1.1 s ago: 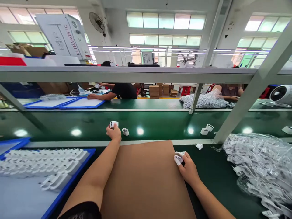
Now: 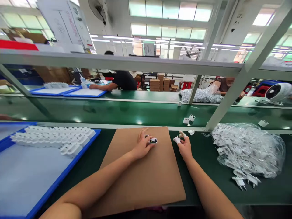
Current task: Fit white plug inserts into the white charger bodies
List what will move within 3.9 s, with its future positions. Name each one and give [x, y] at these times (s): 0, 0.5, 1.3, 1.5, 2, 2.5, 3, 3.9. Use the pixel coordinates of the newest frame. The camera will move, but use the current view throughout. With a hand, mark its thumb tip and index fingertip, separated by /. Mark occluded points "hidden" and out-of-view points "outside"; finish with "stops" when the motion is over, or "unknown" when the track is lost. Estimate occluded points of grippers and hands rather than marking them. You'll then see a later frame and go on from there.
white charger body: [153, 141] [163, 149] stops
white plug insert: [177, 139] [172, 142] [168, 144] [163, 144] [161, 147] stops
left hand: [154, 144]/[155, 141] [163, 153]/[163, 147] stops
right hand: [175, 138]/[177, 133] [170, 140]/[173, 137] [165, 143]/[167, 138] [164, 145]/[163, 141] [164, 146]/[159, 143] [165, 145]/[161, 142] [167, 147]/[160, 144] [164, 147]/[160, 145]

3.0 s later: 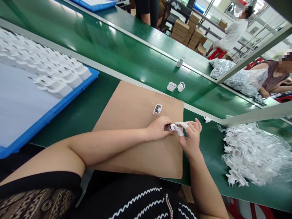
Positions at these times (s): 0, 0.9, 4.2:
right hand: [182, 130]/[176, 124] [177, 128]/[174, 124] [202, 121]/[200, 119]

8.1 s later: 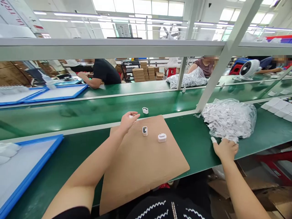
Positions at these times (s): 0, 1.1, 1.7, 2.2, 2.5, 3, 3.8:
white charger body: [162, 139] [149, 110] [85, 117] stops
white charger body: [145, 110] hidden [156, 137] [153, 136] [155, 135] [153, 136] [154, 136]
white plug insert: [162, 136] [149, 107] [82, 115] stops
white plug insert: hidden [217, 138] [173, 129] [162, 127] [162, 126] [153, 134] [152, 134]
left hand: [140, 115]/[137, 114] [151, 112]/[148, 109] [164, 141]/[162, 132] [160, 144]/[157, 131] [159, 141]/[159, 132] [160, 139]/[159, 137] [161, 140]/[159, 138]
right hand: [216, 139]/[226, 140] [218, 142]/[217, 144] [174, 131]/[177, 129] [163, 130]/[162, 123] [163, 127]/[162, 123] [159, 134]/[155, 133] [160, 134]/[156, 133]

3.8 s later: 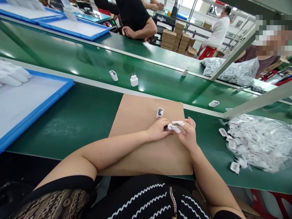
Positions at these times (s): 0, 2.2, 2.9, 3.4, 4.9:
white charger body: [114, 75] [82, 46] hidden hidden hidden
white charger body: [170, 127] [147, 82] stops
white charger body: [214, 103] [214, 103] [196, 101] [192, 144] [176, 131]
white plug insert: [172, 127] [148, 78] stops
left hand: [174, 132]/[172, 129] [131, 68]/[128, 63] [185, 100]/[182, 97] [178, 137]/[175, 133] [176, 137]/[174, 132]
right hand: [177, 127]/[172, 124] [180, 119]/[180, 116] [178, 122]/[178, 118] [214, 127]/[220, 122] [179, 132]/[176, 126]

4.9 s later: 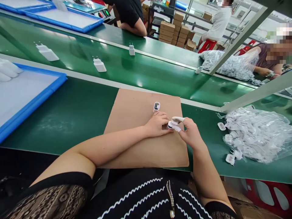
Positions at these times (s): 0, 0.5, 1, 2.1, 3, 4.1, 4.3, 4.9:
white charger body: [172, 125] [172, 126] [170, 125] [172, 128] [184, 91] [168, 86] stops
white plug insert: [174, 123] [181, 126] [172, 124] [175, 126] [185, 88] [169, 82] stops
white plug insert: hidden hidden hidden hidden hidden [196, 117] [181, 111] [174, 113]
left hand: [173, 131]/[171, 126] [173, 131]/[170, 127] [173, 131]/[171, 126] [173, 130]/[170, 126] [167, 129]/[173, 119] [164, 128]/[167, 118] [165, 129]/[167, 119] [166, 127]/[166, 123]
right hand: [175, 126]/[172, 120] [178, 122]/[178, 117] [176, 125]/[172, 121] [174, 125]/[173, 121] [181, 89]/[184, 89] [195, 115]/[192, 112] [180, 114]/[178, 109] [171, 119]/[174, 107]

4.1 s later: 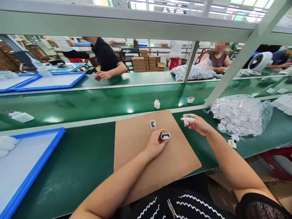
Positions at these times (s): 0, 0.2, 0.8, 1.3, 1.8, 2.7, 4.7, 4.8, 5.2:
white charger body: [153, 125] [153, 125] [153, 125] [153, 125] [153, 125] [153, 125] [153, 125] [153, 125] [160, 127]
white charger body: [165, 137] [163, 136] [160, 134] [160, 132] [158, 132] [158, 132] [114, 107] stops
white plug insert: [187, 120] [170, 120] [163, 122] [162, 127] [159, 130] [158, 130] [112, 104] stops
white plug insert: hidden hidden hidden hidden hidden hidden [186, 122] [186, 122] [170, 125]
left hand: [166, 140]/[165, 130] [167, 140]/[165, 131] [167, 138]/[165, 135] [167, 138]/[166, 134] [166, 138]/[165, 135] [167, 138]/[164, 137] [138, 120]/[136, 110] [140, 124]/[137, 111] [163, 131]/[162, 124]
right hand: [185, 118]/[182, 117] [173, 123]/[170, 119] [168, 129]/[166, 119] [170, 131]/[166, 127] [166, 134]/[163, 135] [172, 133]/[166, 135] unknown

